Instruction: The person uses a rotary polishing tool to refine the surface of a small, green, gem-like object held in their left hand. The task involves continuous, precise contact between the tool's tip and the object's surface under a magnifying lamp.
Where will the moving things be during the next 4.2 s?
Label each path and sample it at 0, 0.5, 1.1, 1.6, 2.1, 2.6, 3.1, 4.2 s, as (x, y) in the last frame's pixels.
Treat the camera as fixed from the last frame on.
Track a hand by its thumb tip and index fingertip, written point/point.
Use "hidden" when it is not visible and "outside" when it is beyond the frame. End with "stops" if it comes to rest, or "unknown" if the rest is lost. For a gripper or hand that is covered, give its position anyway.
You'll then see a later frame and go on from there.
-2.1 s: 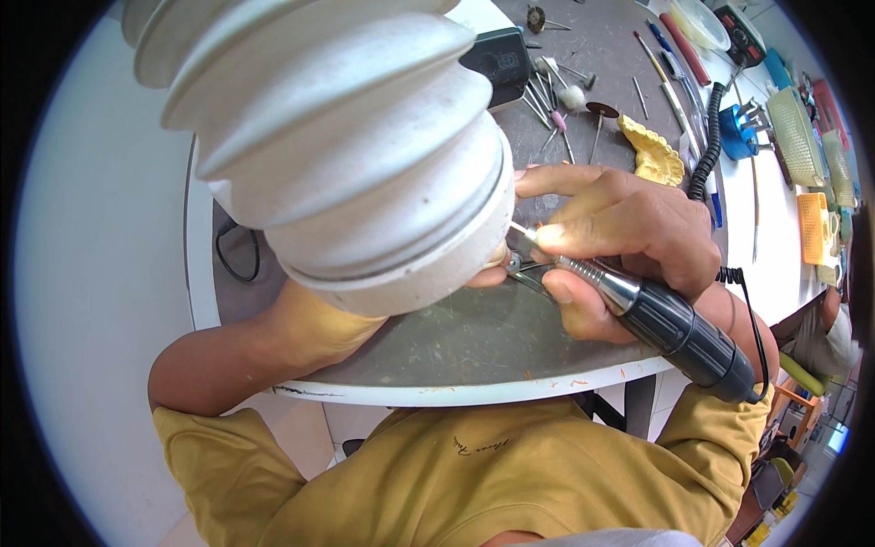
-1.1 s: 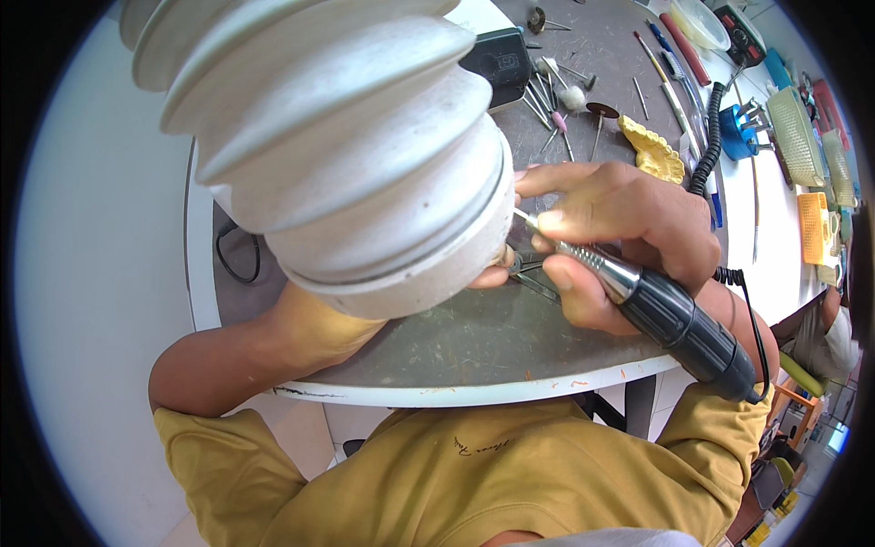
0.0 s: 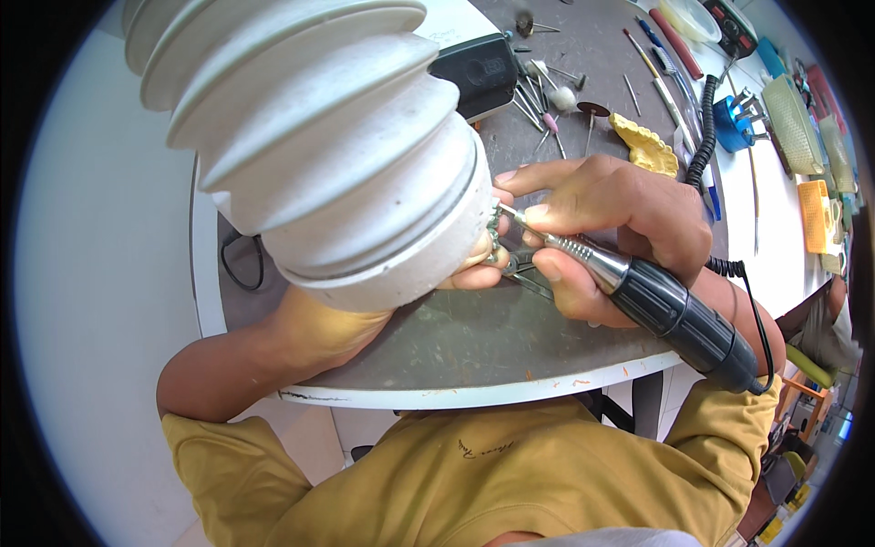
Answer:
black and silver rotary handpiece: (648, 293) (648, 302) (654, 297) (648, 307) (643, 308) (638, 303) (634, 354) (618, 377)
small green and white dental bridge: (494, 227) (491, 230) (498, 213) hidden hidden hidden hidden (470, 287)
left hand: (461, 234)/(486, 193) (450, 222)/(499, 185) (454, 236)/(487, 194) (467, 254)/(479, 203) (464, 256)/(478, 204) (461, 259)/(475, 209) (457, 260)/(459, 210) (458, 302)/(438, 283)
right hand: (540, 256)/(543, 218) (537, 256)/(540, 217) (544, 258)/(549, 220) (535, 270)/(546, 232) (528, 267)/(543, 231) (520, 273)/(534, 230) (530, 303)/(543, 272) (516, 347)/(520, 299)

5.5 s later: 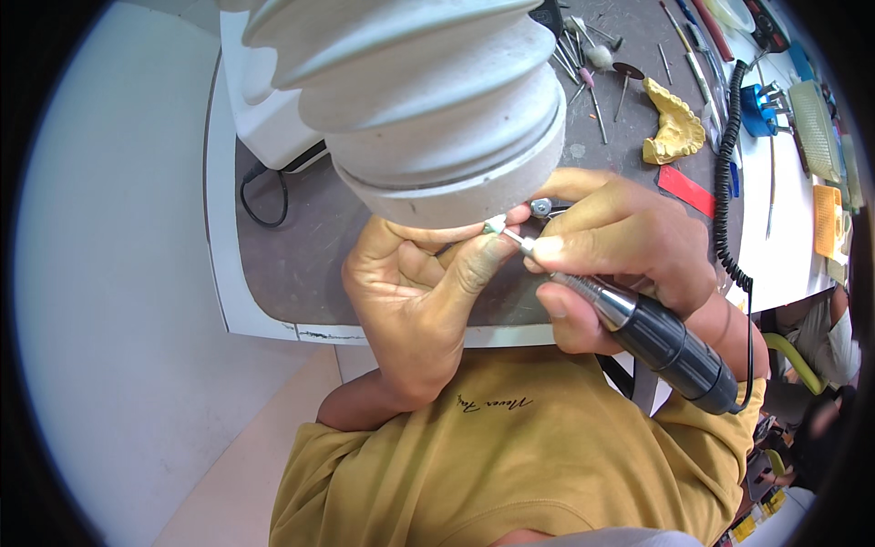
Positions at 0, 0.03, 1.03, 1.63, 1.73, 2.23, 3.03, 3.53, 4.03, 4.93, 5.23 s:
left hand: (496, 241)/(476, 228) (496, 241)/(476, 228) (491, 243)/(478, 231) (491, 242)/(477, 230) (490, 243)/(474, 229) (490, 244)/(476, 226) (472, 242)/(466, 212) (478, 244)/(468, 218) (481, 246)/(469, 217) stops

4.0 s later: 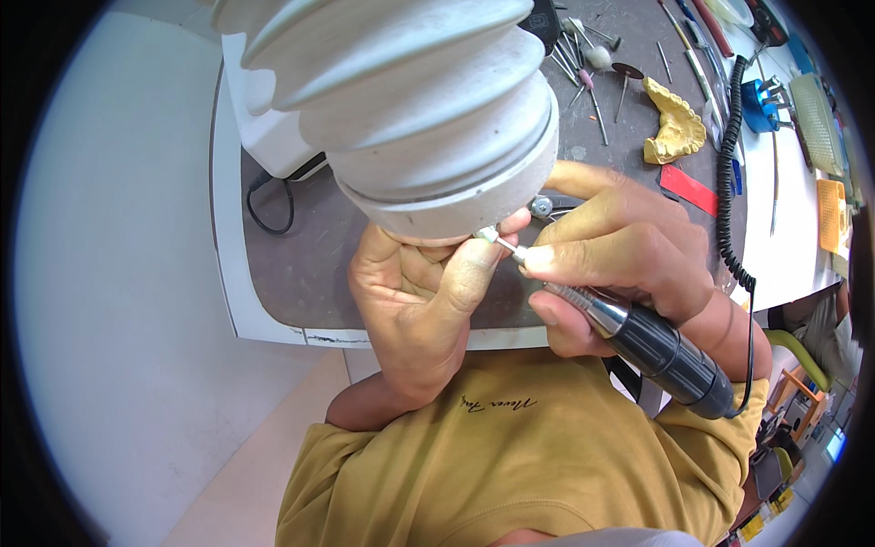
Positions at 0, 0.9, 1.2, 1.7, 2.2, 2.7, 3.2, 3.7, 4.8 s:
right hand: (528, 291)/(541, 250) (536, 279)/(541, 241) (535, 277)/(539, 240) (528, 273)/(538, 243) (529, 276)/(537, 246) (527, 276)/(536, 244) (528, 279)/(534, 245) (535, 270)/(539, 239) (534, 274)/(539, 244)

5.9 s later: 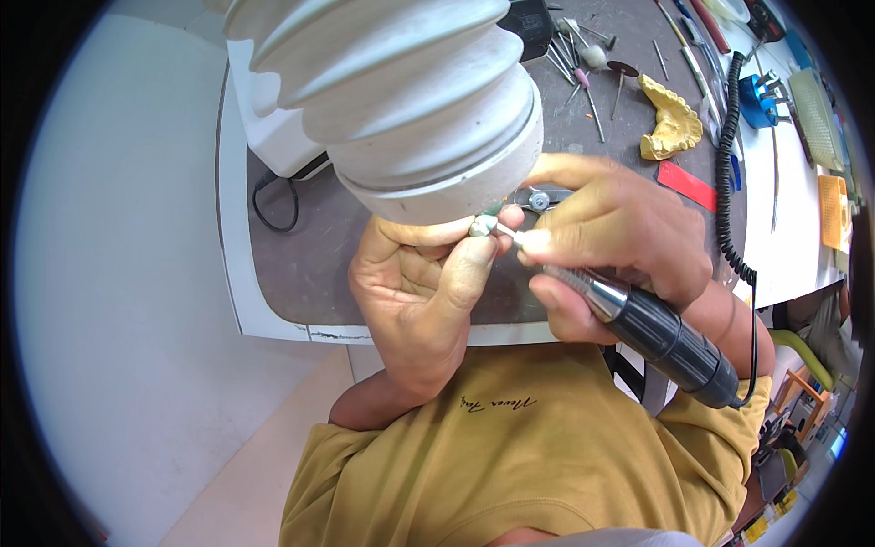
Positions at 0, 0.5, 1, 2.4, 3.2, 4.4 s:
right hand: (531, 271)/(536, 235) (527, 274)/(531, 238) (523, 277)/(534, 235) (523, 275)/(533, 239) (528, 278)/(536, 240) (537, 287)/(542, 252)

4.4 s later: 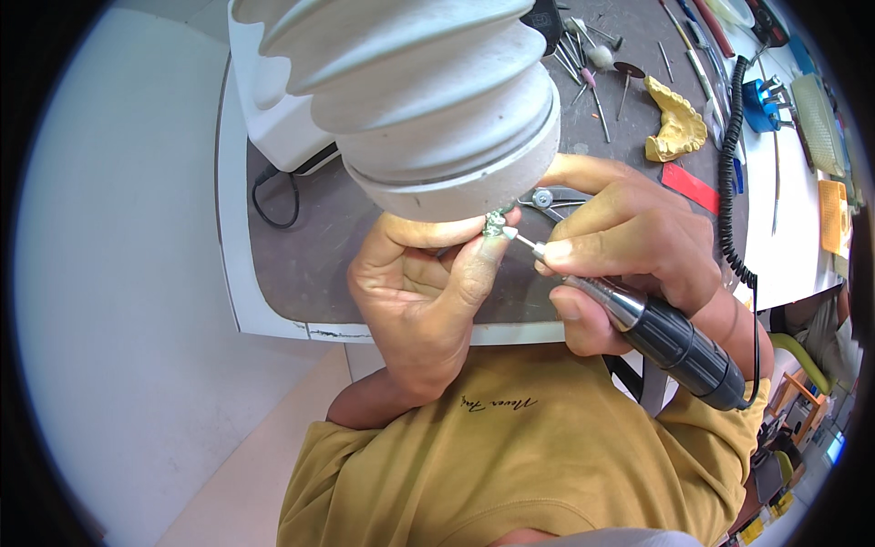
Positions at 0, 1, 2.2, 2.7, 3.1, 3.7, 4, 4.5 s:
black and silver rotary handpiece: (651, 323) (652, 314) (641, 315) (640, 315) (638, 305) (637, 315) (639, 307) (640, 304)
right hand: (542, 287)/(548, 252) (550, 269)/(560, 231) (541, 265)/(543, 227) stops

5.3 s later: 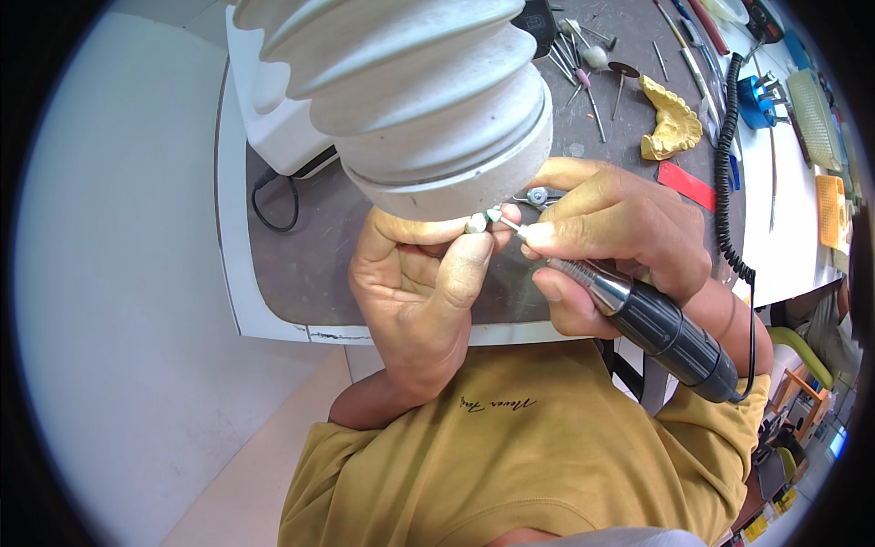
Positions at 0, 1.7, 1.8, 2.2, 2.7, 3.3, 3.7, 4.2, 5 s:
left hand: (473, 247)/(457, 228) (486, 237)/(458, 230) (485, 237)/(458, 230) (483, 240)/(456, 234) (484, 240)/(460, 230) (491, 248)/(467, 232) (485, 245)/(462, 230) (478, 245)/(460, 228) (488, 255)/(466, 228)
right hand: (539, 260)/(539, 221) (542, 260)/(548, 222) (542, 259)/(547, 220) (541, 263)/(545, 224) (542, 257)/(545, 223) (548, 255)/(546, 222) (545, 255)/(550, 217) (546, 265)/(547, 229) (555, 261)/(559, 219)

